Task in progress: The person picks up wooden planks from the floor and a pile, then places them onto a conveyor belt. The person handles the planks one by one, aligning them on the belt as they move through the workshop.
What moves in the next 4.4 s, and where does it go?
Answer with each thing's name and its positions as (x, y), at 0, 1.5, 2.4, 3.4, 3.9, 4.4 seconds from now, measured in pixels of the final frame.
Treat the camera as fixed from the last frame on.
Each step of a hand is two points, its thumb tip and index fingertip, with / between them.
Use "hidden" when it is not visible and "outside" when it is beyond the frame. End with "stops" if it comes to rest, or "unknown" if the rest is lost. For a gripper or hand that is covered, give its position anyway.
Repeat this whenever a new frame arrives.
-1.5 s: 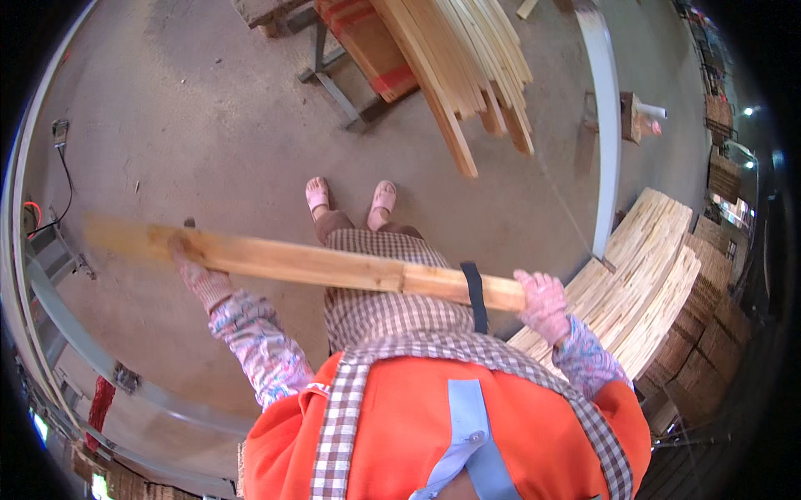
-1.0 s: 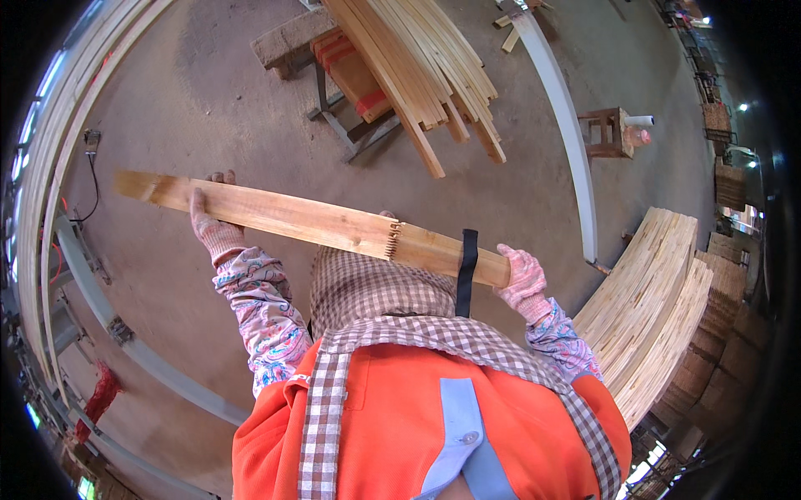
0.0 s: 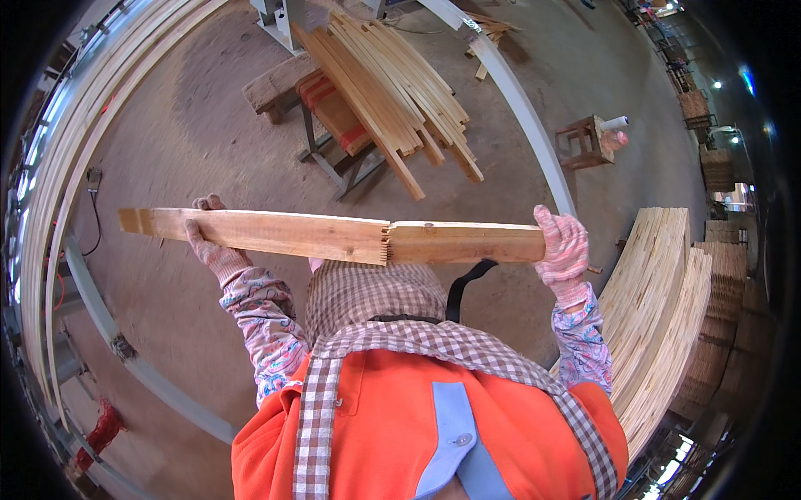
longer finger-jointed wooden piece: (263, 231) (129, 242) (254, 104) (121, 107) (212, 50) (207, 109)
short finger-jointed wooden piece: (466, 242) (532, 193) (354, 146) (250, 164) (259, 170) (422, 70)
left hand: (187, 222)/(196, 204) (165, 188)/(185, 161) (267, 207)/(258, 182) (153, 208)/(190, 158) (196, 152)/(235, 133) (214, 149)/(232, 150)
right hand: (535, 244)/(541, 210) (614, 187)/(638, 172) (358, 214)/(414, 121) (314, 231)/(317, 155) (267, 194)/(226, 176) (435, 103)/(443, 103)

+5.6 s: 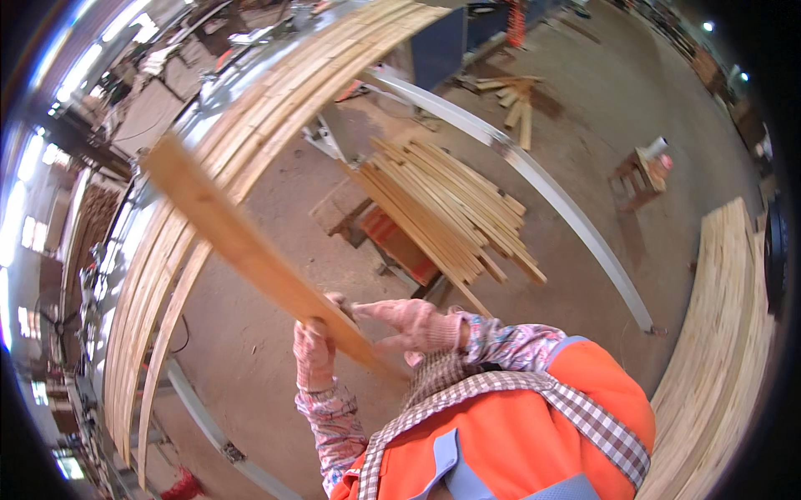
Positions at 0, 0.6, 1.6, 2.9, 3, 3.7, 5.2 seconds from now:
longer finger-jointed wooden piece: (269, 269) (450, 186) (453, 198) hidden hidden hidden hidden
left hand: (313, 327)/(336, 302) (411, 267)/(403, 267) (399, 265)/(404, 271) (645, 315)/(635, 314) (643, 317)/(634, 316) (639, 323)/(629, 326) (445, 236)/(433, 248)
right hand: (382, 336)/(365, 297) (495, 240)/(502, 234) (507, 236)/(498, 228) (633, 371)/(631, 366) (636, 365)/(634, 360) (660, 298)/(658, 301) (517, 195)/(518, 185)

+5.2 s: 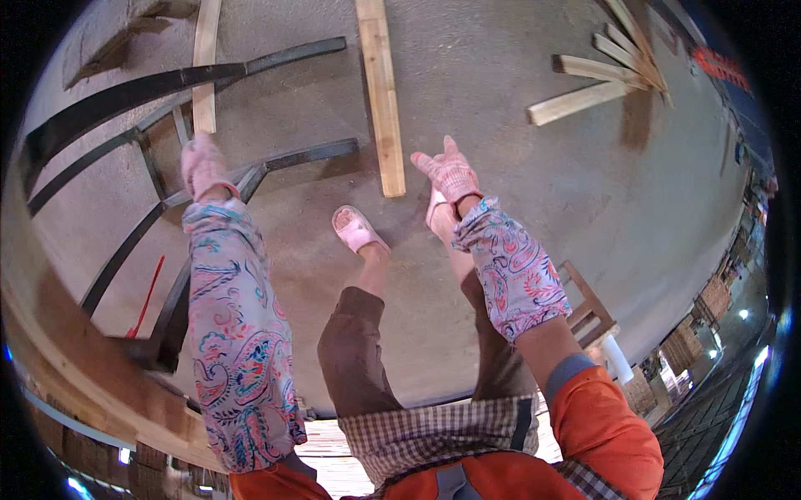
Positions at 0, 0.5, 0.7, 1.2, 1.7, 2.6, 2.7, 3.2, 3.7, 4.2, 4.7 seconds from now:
medium knotty wooden plank: (380, 87) (393, 80) (395, 78) (448, 137) outside (73, 207) (74, 215) (530, 489) hidden hidden hidden
short pale wooden plank: (205, 56) (205, 56) (210, 49) (271, 129) (380, 442) (366, 431) (375, 429) outside outside outside outside
left hand: (217, 138)/(196, 143) (167, 125)/(149, 153) (212, 112)/(173, 114) (340, 196)/(338, 190) (435, 460)/(402, 433) (436, 476)/(398, 449) (442, 471)/(403, 446) outside/(426, 498) outside outside outside
right hand: (416, 163)/(448, 141) (388, 144)/(424, 111) (387, 146)/(426, 111) (442, 175)/(440, 154) (290, 461)/(241, 445) (130, 285)/(123, 257) (135, 276)/(120, 256) outside/(510, 479) unknown

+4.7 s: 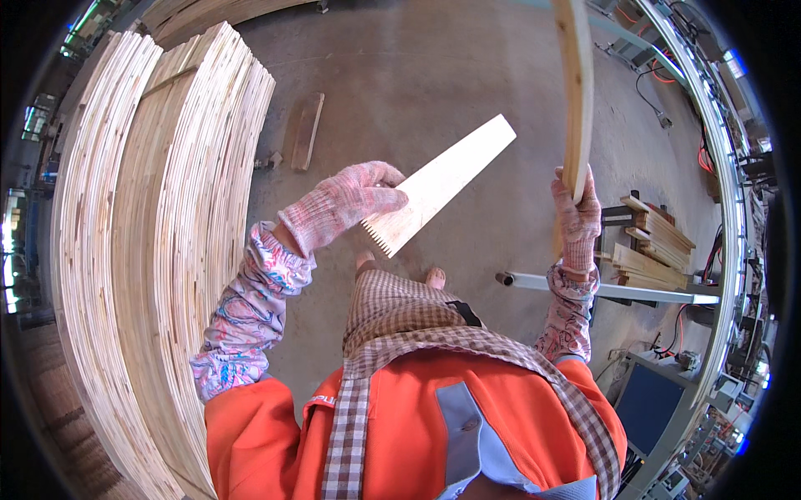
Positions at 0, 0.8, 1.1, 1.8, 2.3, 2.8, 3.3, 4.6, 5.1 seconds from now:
medium knotty wooden plank: (577, 119) (482, 206) (478, 354) (589, 293) (601, 375) (618, 333) (635, 327) (639, 327) hidden
short pale wooden plank: (438, 185) (503, 302) (501, 375) (554, 331) (636, 367) (639, 324) (650, 316) (654, 317) hidden
left hand: (406, 198)/(405, 190) (450, 286)/(477, 278) (460, 351)/(482, 320) (597, 277)/(572, 310) (613, 303)/(612, 285) (621, 290)/(614, 266) (587, 290)/(587, 268) (595, 280)/(591, 261) (592, 278)/(590, 260)
right hand: (555, 184)/(574, 157) (501, 307)/(539, 266) (488, 385)/(541, 358) (524, 381)/(567, 358) (579, 373)/(590, 383) (611, 331)/(615, 342) (626, 329)/(621, 334) (627, 334)/(628, 340) (631, 330)/(624, 331)

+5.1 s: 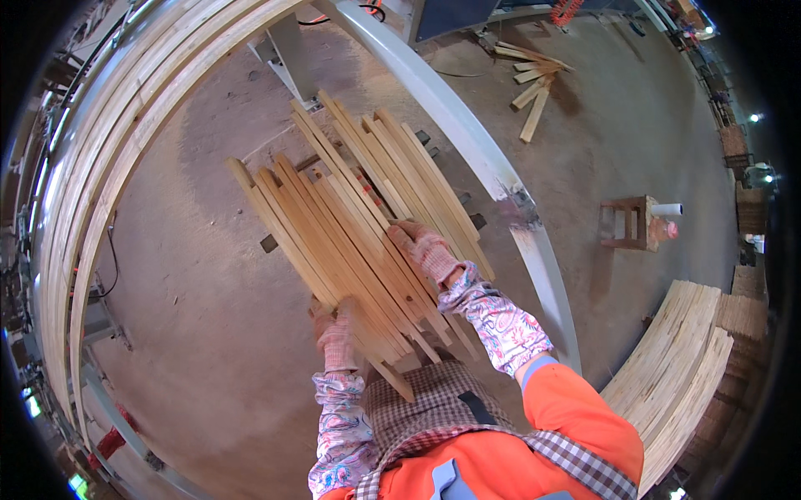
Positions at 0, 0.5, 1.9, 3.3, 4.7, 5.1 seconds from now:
left hand: (340, 300)/(315, 294) (345, 299)/(319, 287) (324, 288)/(305, 269) (338, 306)/(343, 302) (292, 387)/(285, 378) (206, 374)/(179, 365)
right hand: (393, 232)/(394, 225) (390, 236)/(388, 226) (371, 233)/(374, 220) (457, 361)/(461, 341) (271, 384)/(256, 370) (178, 339)/(149, 330)

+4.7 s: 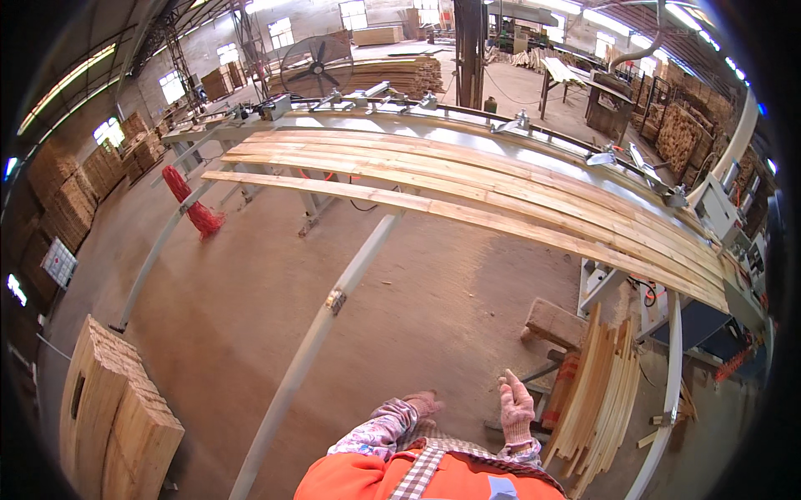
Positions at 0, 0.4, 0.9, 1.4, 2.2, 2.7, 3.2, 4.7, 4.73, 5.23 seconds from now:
long jointed wooden board: (413, 203) (413, 203) (397, 242) (393, 241) (397, 237) (403, 247) (404, 234) stops
long jointed wooden board: (419, 182) (419, 182) (419, 182) (419, 182) (419, 182) (406, 188) (409, 174) (398, 184) stops
long jointed wooden board: (424, 171) (424, 171) (424, 171) (424, 171) (424, 171) (424, 171) (424, 171) (401, 182) stops
long jointed wooden board: (428, 162) (428, 162) (428, 162) (428, 162) (428, 162) (428, 162) (428, 162) (405, 177) (406, 177) (410, 183)
left hand: (444, 407)/(433, 398) (460, 333)/(447, 304) (458, 251)/(452, 224) (467, 250)/(465, 221) (455, 242)/(459, 220) (454, 237)/(460, 220) (458, 241)/(459, 229) (461, 235)/(468, 203) (461, 235)/(468, 202) (460, 237)/(465, 210)
right hand: (505, 390)/(508, 375) (535, 312)/(542, 289) (528, 283)/(529, 261) (542, 267)/(535, 251) (546, 264)/(534, 252) (506, 246)/(496, 223) (510, 229)/(502, 207) (509, 215)/(498, 218) (508, 215)/(499, 219) (514, 216)/(505, 194)

